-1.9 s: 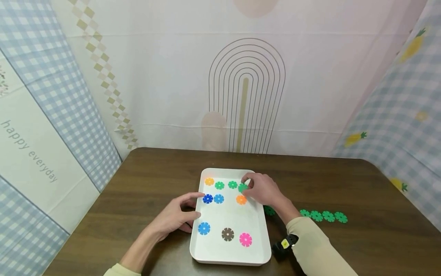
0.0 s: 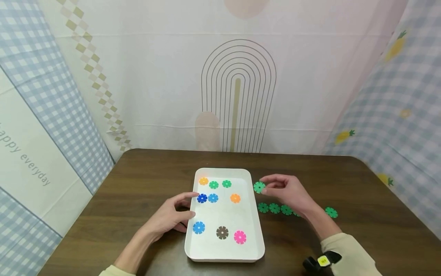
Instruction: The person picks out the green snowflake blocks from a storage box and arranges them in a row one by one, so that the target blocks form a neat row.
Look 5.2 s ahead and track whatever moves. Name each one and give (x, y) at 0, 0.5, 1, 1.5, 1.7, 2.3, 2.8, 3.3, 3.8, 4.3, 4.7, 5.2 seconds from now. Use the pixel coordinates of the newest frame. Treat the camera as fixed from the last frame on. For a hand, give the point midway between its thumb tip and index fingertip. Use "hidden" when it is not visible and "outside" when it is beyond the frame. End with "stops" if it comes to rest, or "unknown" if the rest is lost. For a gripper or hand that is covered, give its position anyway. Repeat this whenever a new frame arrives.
green snowflake block: (259, 187) (284, 196) (315, 200) (340, 206) (342, 207) (343, 210) stops
right hand: (263, 186) (288, 195) (318, 199) (341, 204) (343, 206) (347, 208) (352, 204) (313, 180) (257, 175) (238, 177) stops

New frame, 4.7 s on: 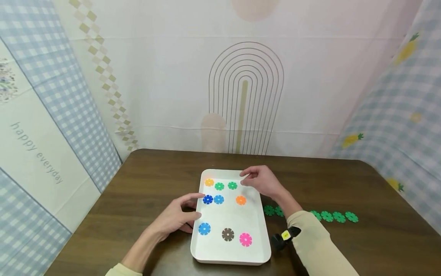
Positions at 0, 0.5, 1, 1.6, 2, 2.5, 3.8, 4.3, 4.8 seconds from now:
green snowflake block: (232, 186) (232, 186) (232, 186) (232, 186) (232, 186) (232, 186) (224, 190) (220, 187) (231, 175)
right hand: (243, 179) (242, 179) (238, 178) (233, 177) (233, 181) (233, 186) (226, 190) (224, 186) (235, 175)

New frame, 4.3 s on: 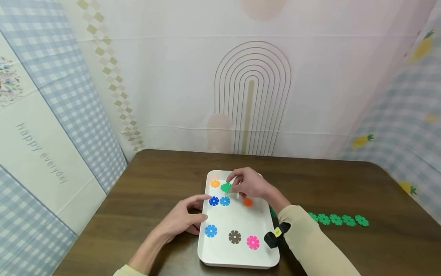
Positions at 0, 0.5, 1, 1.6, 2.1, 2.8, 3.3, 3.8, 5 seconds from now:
green snowflake block: (227, 188) (238, 176) (275, 189) (320, 207) (352, 205) (377, 217) (378, 221) stops
right hand: (230, 187) (242, 176) (278, 189) (321, 207) (355, 206) (377, 216) (378, 222) (383, 214) (267, 173)

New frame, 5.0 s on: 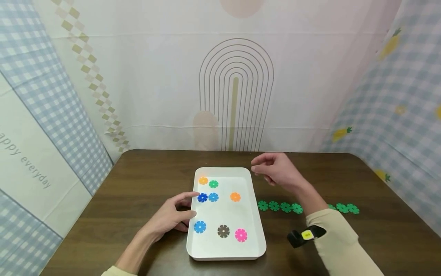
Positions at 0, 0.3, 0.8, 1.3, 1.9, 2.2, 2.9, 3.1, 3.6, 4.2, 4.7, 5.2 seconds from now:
green snowflake block: (214, 184) (214, 184) (214, 184) (214, 184) (214, 184) (214, 184) (213, 185) (211, 185) (212, 182) (220, 174) (241, 179) (281, 185)
right hand: (254, 168) (234, 170) (221, 174) (218, 181) (216, 185) (216, 185) (213, 185) (213, 185) (215, 181) (225, 173) (246, 179) (285, 186)

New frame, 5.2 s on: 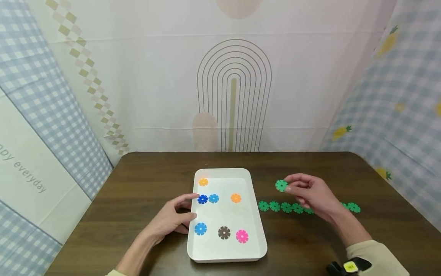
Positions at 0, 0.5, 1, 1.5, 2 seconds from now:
green snowflake block: (281, 186) (308, 194) (347, 194) (367, 205) (368, 207)
right hand: (285, 186) (314, 194) (352, 195) (372, 203) (374, 207)

